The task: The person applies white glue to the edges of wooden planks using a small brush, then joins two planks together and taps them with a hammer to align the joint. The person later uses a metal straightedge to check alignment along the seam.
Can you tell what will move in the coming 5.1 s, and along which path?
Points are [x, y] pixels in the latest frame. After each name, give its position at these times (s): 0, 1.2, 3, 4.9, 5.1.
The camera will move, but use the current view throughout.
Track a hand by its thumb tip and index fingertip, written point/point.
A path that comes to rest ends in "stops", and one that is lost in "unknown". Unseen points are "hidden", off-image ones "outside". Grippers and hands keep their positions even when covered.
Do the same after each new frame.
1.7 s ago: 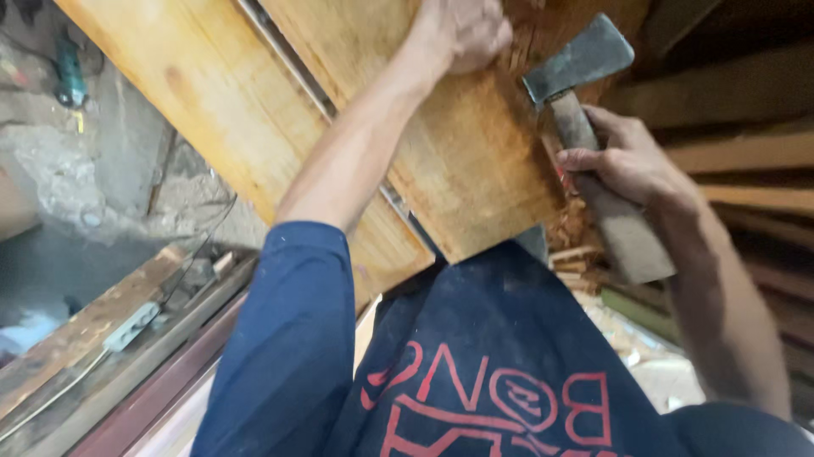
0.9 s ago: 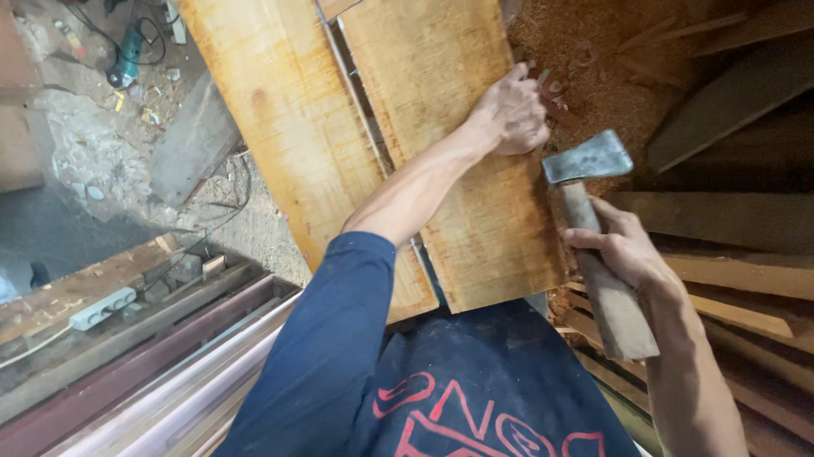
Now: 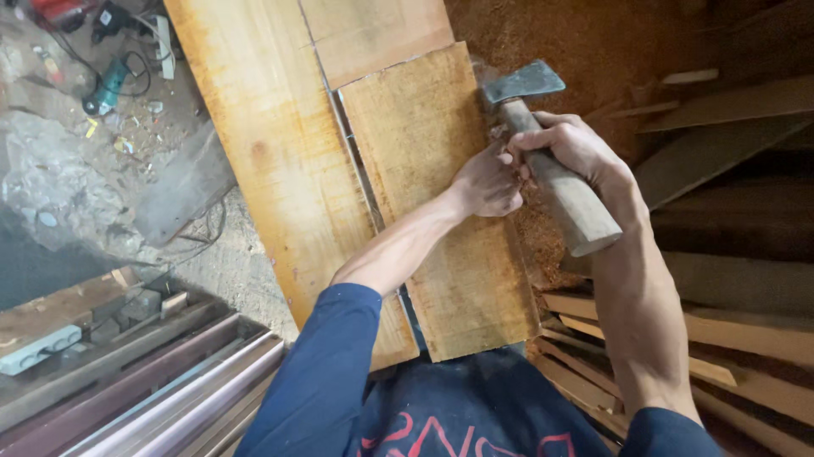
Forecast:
hatchet with wooden handle: [539, 150] [554, 306] [506, 161] [559, 354] [611, 365]
short wooden plank: [435, 197] [438, 243] [421, 203] hidden [416, 250]
left hand: [511, 196]/[492, 199] [497, 187]/[493, 182] [501, 198]/[482, 199] unknown
right hand: [519, 143]/[514, 129] [540, 301]/[542, 275] [491, 152]/[491, 129] [539, 348]/[550, 314] [591, 326]/[610, 313]

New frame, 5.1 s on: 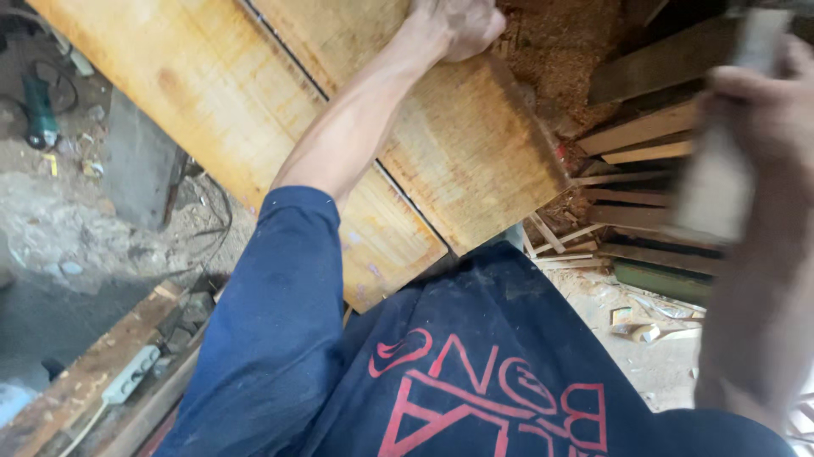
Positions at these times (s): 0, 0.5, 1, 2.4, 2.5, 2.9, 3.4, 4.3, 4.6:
hatchet with wooden handle: [738, 114] [771, 72] [621, 138] [551, 122] [559, 122] outside outside [514, 8] [726, 40]
short wooden plank: [439, 114] [397, 82] [396, 79] [399, 72] [395, 73] [396, 75] [401, 81] [390, 88] [411, 81]
left hand: [486, 38]/[465, 42] [478, 28]/[458, 38] [484, 28]/[465, 32] [498, 49]/[488, 40] [463, 9]/[474, 21] [472, 17]/[465, 38] [474, 17]/[472, 40] [476, 12]/[474, 25] [498, 70]/[485, 60]
right hand: [700, 78]/[719, 53] [721, 54]/[750, 6] [590, 139]/[589, 106] [538, 123]/[525, 112] [547, 114]/[532, 103] outside outside [486, 19]/[479, 17] [673, 43]/[670, 40]

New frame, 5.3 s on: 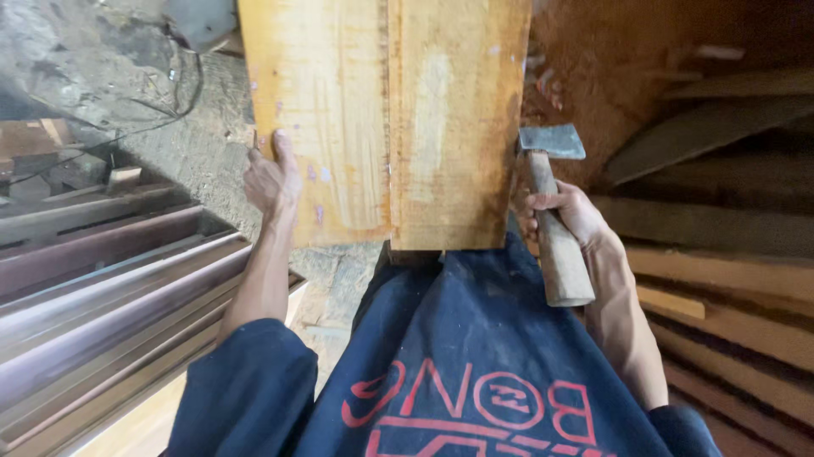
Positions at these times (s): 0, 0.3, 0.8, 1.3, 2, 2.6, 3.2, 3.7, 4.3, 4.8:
hatchet with wooden handle: [551, 206] [614, 186] [548, 200] [538, 213] [570, 176] outside [522, 118] [366, 195] [326, 216] [304, 48]
left hand: [281, 131]/[259, 153] [286, 135]/[265, 153] [291, 132]/[281, 159] [292, 130]/[286, 148] [412, 90]/[375, 35] [404, 63]/[370, 9] [400, 49]/[376, 4] [312, 35]/[337, 38] [226, 185]/[259, 183] [101, 128]/[139, 135]
right hand: [530, 196]/[527, 188] [581, 175]/[579, 172] [536, 184]/[529, 188] [531, 183]/[527, 191] [555, 160]/[555, 154] outside [504, 120]/[510, 104] [354, 204]/[363, 188] [306, 219]/[320, 211] [276, 52]/[300, 48]

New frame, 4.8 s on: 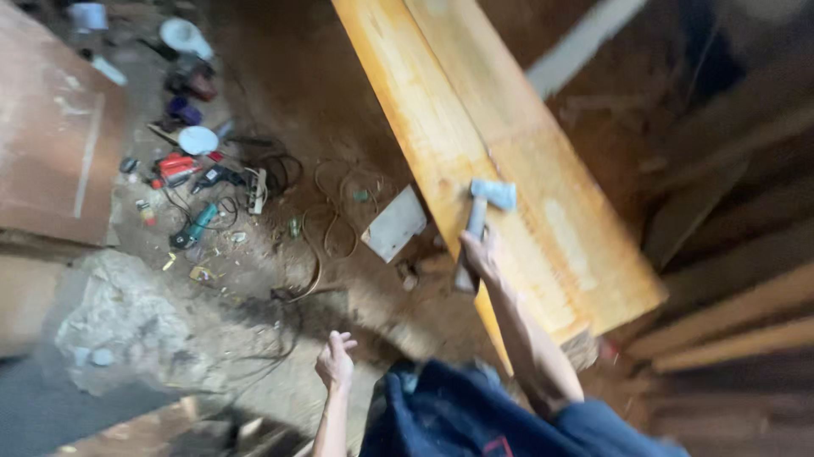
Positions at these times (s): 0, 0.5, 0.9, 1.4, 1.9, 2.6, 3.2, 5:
hatchet with wooden handle: [478, 228] [450, 195] [455, 177] [395, 104] [332, 34] outside [239, 56] hidden
red open tin can: outside outside outside outside outside outside [239, 6] [207, 91]
left hand: [335, 337]/[348, 340] [320, 233]/[330, 244] [352, 137]/[358, 152] [340, 70]/[349, 87] [281, 12]/[290, 27] outside [248, 48]/[253, 57] [252, 88]/[257, 96]
right hand: [462, 237]/[469, 233] [437, 199]/[456, 198] [442, 176]/[461, 181] [385, 102]/[405, 102] outside outside [234, 7]/[246, 7] [245, 91]/[246, 93]

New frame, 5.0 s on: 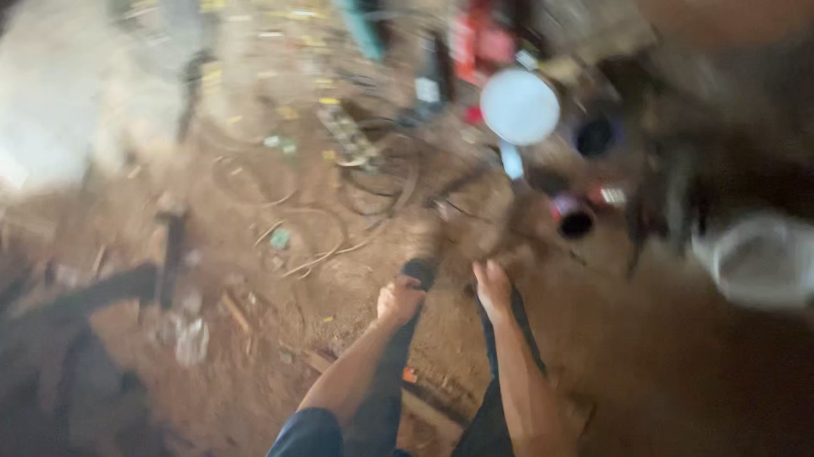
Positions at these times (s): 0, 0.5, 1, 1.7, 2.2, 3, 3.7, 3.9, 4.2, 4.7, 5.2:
left hand: [425, 293]/[418, 283] [245, 351]/[263, 344] outside outside outside outside outside outside outside outside outside
right hand: [475, 270]/[484, 265] [303, 300]/[306, 287] [179, 433]/[186, 418] [11, 382]/[18, 375] outside outside outside outside outside outside outside

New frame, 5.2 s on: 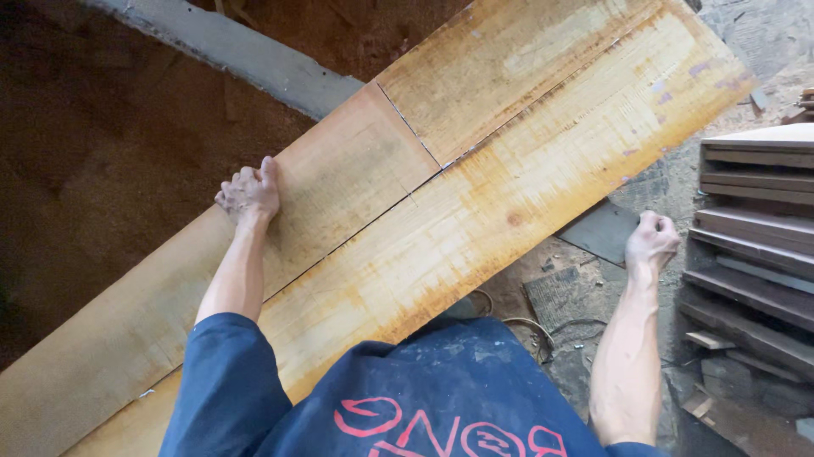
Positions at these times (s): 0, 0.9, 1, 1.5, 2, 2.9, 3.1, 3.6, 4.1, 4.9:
left hand: [271, 161]/[260, 179] [262, 164]/[247, 184] [262, 163]/[247, 182] [262, 162]/[245, 177] [265, 161]/[251, 180] [262, 157]/[251, 176] [262, 157]/[251, 174] [262, 155]/[251, 173] [269, 157]/[261, 177] [291, 331]/[257, 313]
right hand: [651, 212]/[647, 219] [627, 257]/[621, 259] [629, 255]/[623, 257] [625, 265]/[621, 269] [615, 268]/[609, 271] [624, 277]/[623, 285] [623, 272]/[619, 282] [625, 272]/[620, 281] [629, 273]/[628, 283] [363, 276]/[373, 257]

